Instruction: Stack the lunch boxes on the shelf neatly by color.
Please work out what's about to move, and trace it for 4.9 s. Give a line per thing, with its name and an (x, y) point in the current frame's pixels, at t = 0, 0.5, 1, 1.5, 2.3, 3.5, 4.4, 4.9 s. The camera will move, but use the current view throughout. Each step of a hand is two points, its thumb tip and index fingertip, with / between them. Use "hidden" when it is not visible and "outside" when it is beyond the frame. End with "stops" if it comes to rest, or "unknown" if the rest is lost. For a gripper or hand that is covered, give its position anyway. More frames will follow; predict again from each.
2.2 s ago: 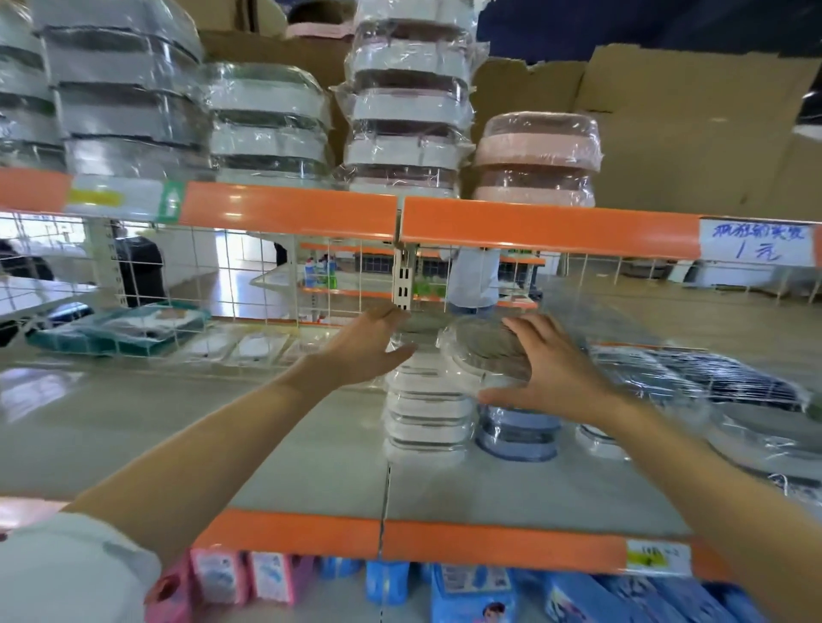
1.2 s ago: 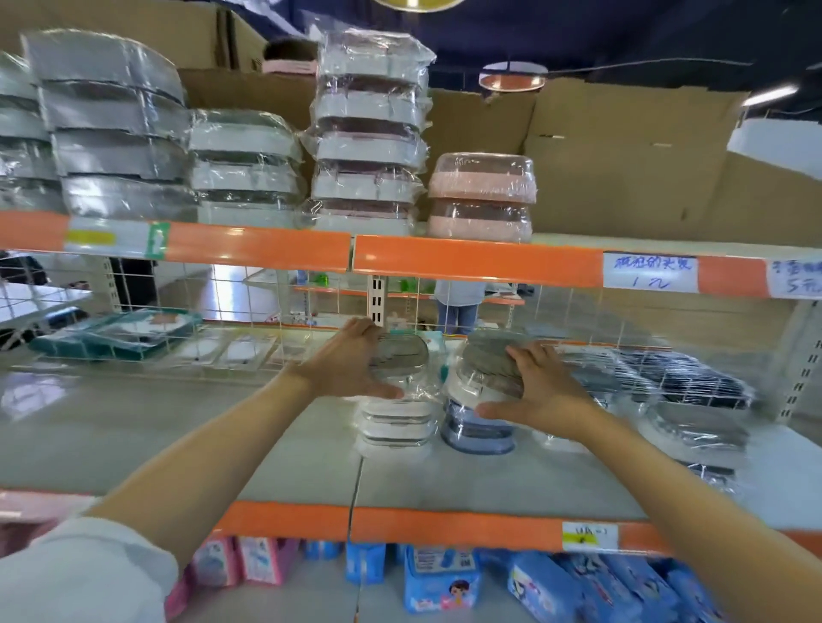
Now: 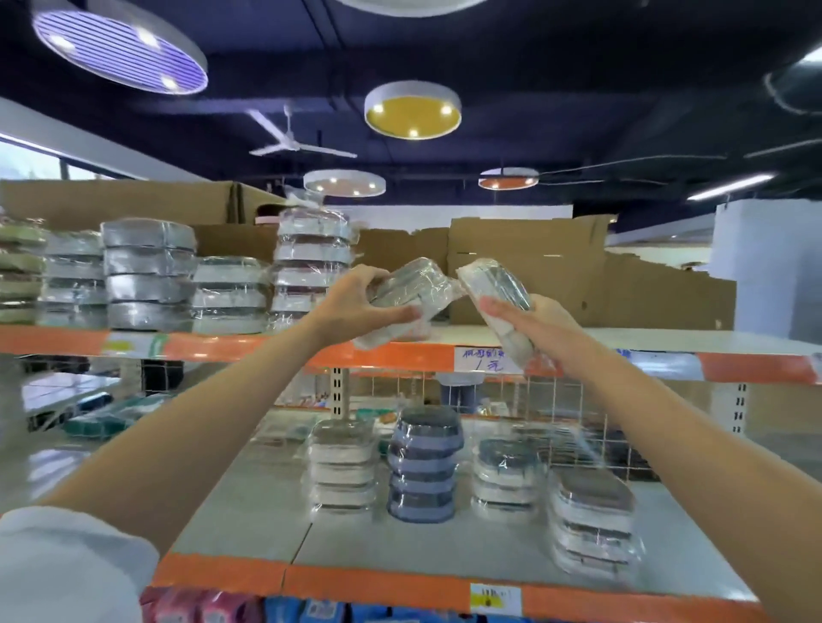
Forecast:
white lunch box in plastic wrap: (498, 303) (485, 329) (478, 333) stops
white lunch box in plastic wrap: (408, 301) (468, 279) (497, 305) (492, 301) (479, 306) stops
white lunch box in plastic wrap: (343, 441) (343, 441) (343, 441) (343, 441) (343, 441) (343, 441) (341, 447) (392, 488)
left hand: (426, 311)/(397, 280) (476, 286)/(456, 262) (507, 299)/(489, 285) (468, 284)/(453, 282) (444, 297)/(438, 301) (322, 448)/(323, 432) (277, 442)/(280, 433) (347, 478)/(352, 449)
right hand: (473, 301)/(494, 307) (475, 342)/(491, 306) (517, 285)/(506, 287) (504, 305)/(510, 281) (492, 327)/(493, 288) (358, 457)/(359, 427) (315, 467)/(344, 419) (368, 509)/(396, 457)

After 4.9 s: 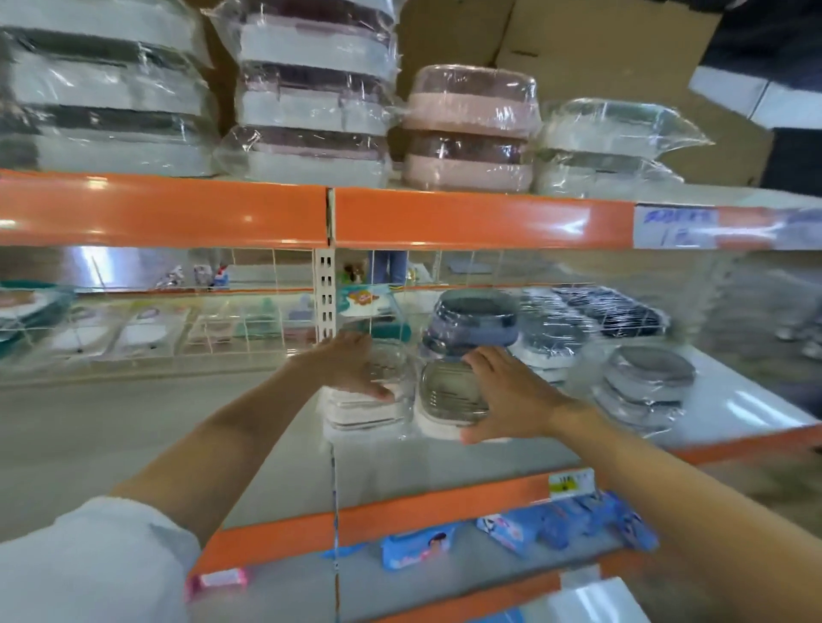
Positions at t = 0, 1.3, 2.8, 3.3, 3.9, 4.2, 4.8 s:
white lunch box in plastic wrap: (453, 398) outside (620, 93) (630, 90) (633, 82) stops
white lunch box in plastic wrap: (375, 372) (686, 162) (631, 30) (631, 32) (629, 26) stops
left hand: (392, 394)/(376, 352) outside/(714, 81) (625, 45)/(605, 54) (638, 55)/(568, 78) (641, 49)/(590, 26) (616, 119)/(601, 104) (373, 395)/(352, 369)
right hand: (453, 437)/(461, 362) outside (681, 73)/(637, 47) (692, 58)/(660, 29) (695, 55)/outside (696, 118)/(691, 61) (419, 425)/(399, 364)

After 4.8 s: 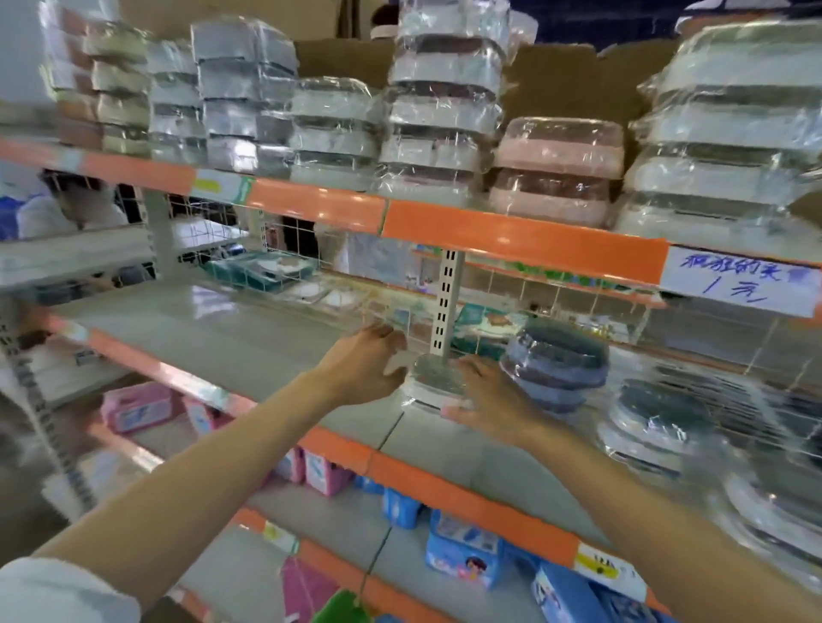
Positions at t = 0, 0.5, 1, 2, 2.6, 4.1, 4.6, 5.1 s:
white lunch box in plastic wrap: (435, 383) (440, 386) (454, 423) (556, 461) outside (770, 11) stops
white lunch box in plastic wrap: (430, 407) (430, 407) (429, 396) (438, 401) (671, 96) outside outside outside
left hand: (405, 361)/(403, 340) (378, 356)/(382, 344) (438, 374)/(441, 363) (460, 449)/(443, 357) (762, 116)/(631, 93) outside outside outside
right hand: (437, 404)/(446, 354) (426, 404)/(445, 346) (439, 442)/(462, 378) (547, 536)/(581, 411) outside outside outside outside

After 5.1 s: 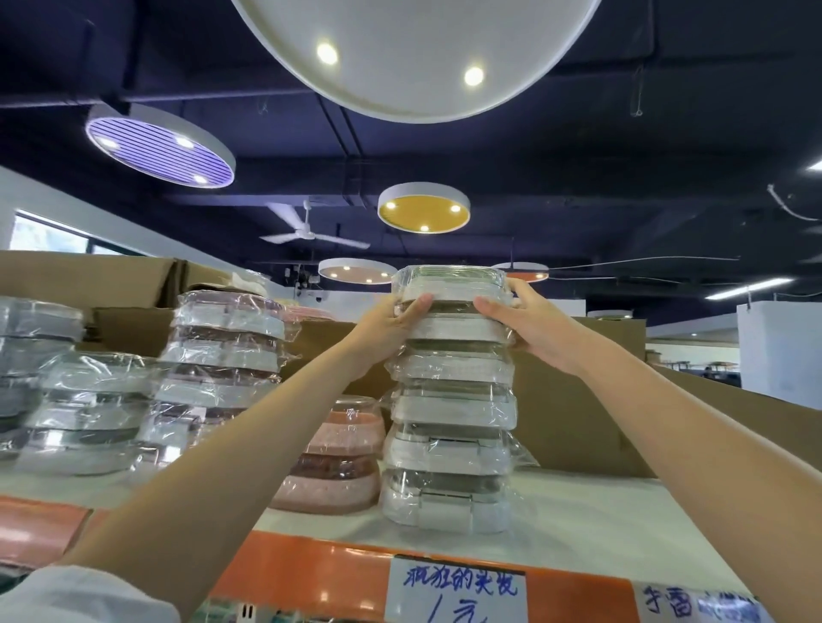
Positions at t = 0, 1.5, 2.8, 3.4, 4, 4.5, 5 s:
left hand: (434, 292)/(422, 302) (412, 400)/(381, 384) outside outside outside outside outside
right hand: (470, 301)/(479, 283) (493, 391)/(528, 346) outside outside outside/(398, 605) outside outside

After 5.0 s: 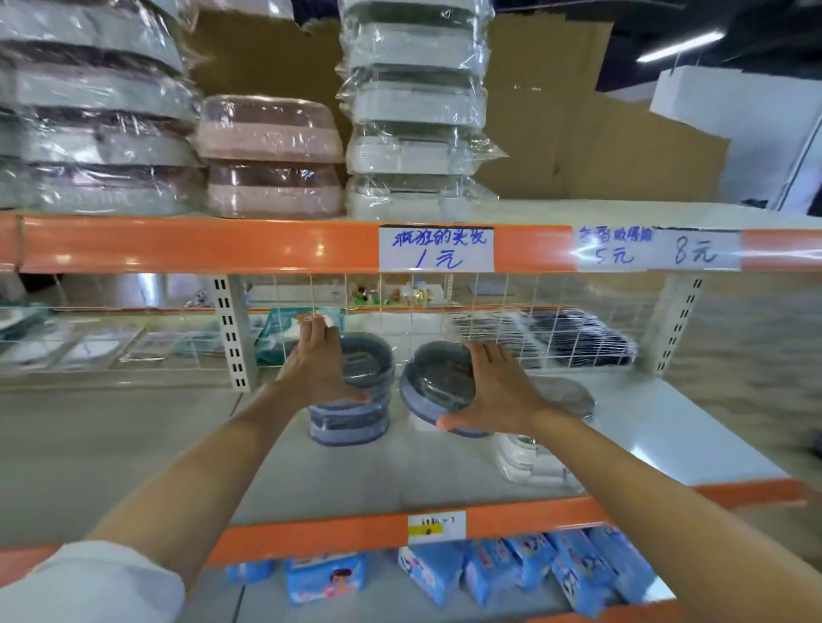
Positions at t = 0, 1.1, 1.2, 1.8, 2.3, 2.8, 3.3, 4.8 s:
blue lunch box with dark lid: (444, 387) (567, 266) (571, 217) (628, 166) (595, 207) (545, 196) stops
blue lunch box with dark lid: (355, 367) (383, 313) (408, 276) (618, 72) (613, 142) (606, 148) (611, 152) (549, 144)
left hand: (373, 396)/(338, 331) (433, 365)/(360, 262) (458, 312)/(369, 222) (644, 78)/(552, 68) (641, 147)/(566, 108) (629, 157)/(556, 122) (615, 163)/(563, 150) (546, 164)/(531, 150)
right hand: (431, 421)/(457, 345) (532, 320)/(592, 230) (543, 267)/(602, 173) (643, 171)/(651, 121) (624, 215)/(628, 140) (653, 152)/(637, 121) (634, 168)/(633, 148) (608, 149)/(623, 107)

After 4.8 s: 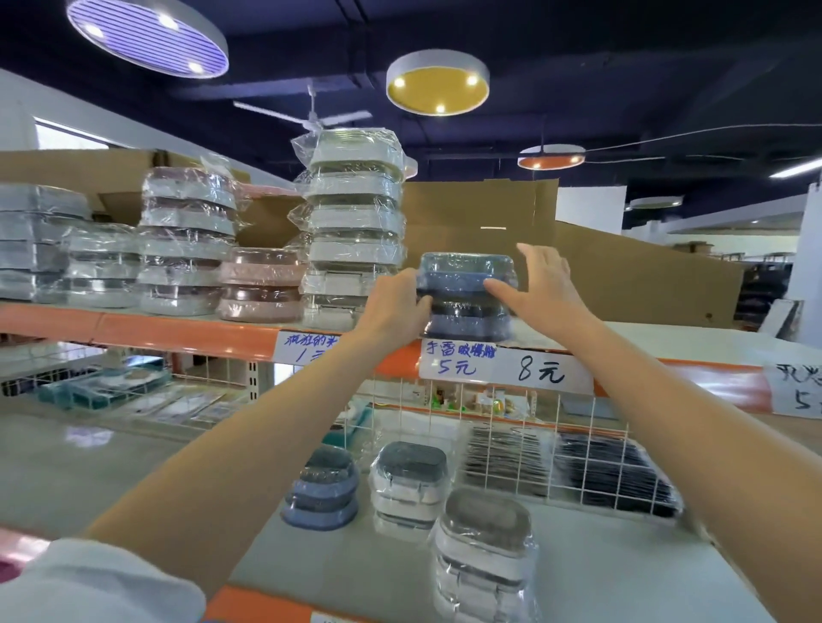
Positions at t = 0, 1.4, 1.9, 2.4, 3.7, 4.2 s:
blue lunch box with dark lid: (322, 475) (318, 474) (315, 514) (357, 555) (399, 432) (494, 248)
blue lunch box with dark lid: (319, 513) (319, 513) (319, 513) (327, 504) (292, 416) (369, 219)
left hand: (425, 292)/(422, 281) (218, 496)/(228, 488) (255, 468)/(266, 468) (334, 501)/(335, 470) (274, 453)/(272, 378) (383, 223)/(357, 186)
right hand: (482, 281)/(514, 247) (283, 497)/(325, 439) (281, 545)/(323, 474) (320, 589)/(371, 505) (327, 468)/(430, 443) (447, 238)/(514, 251)

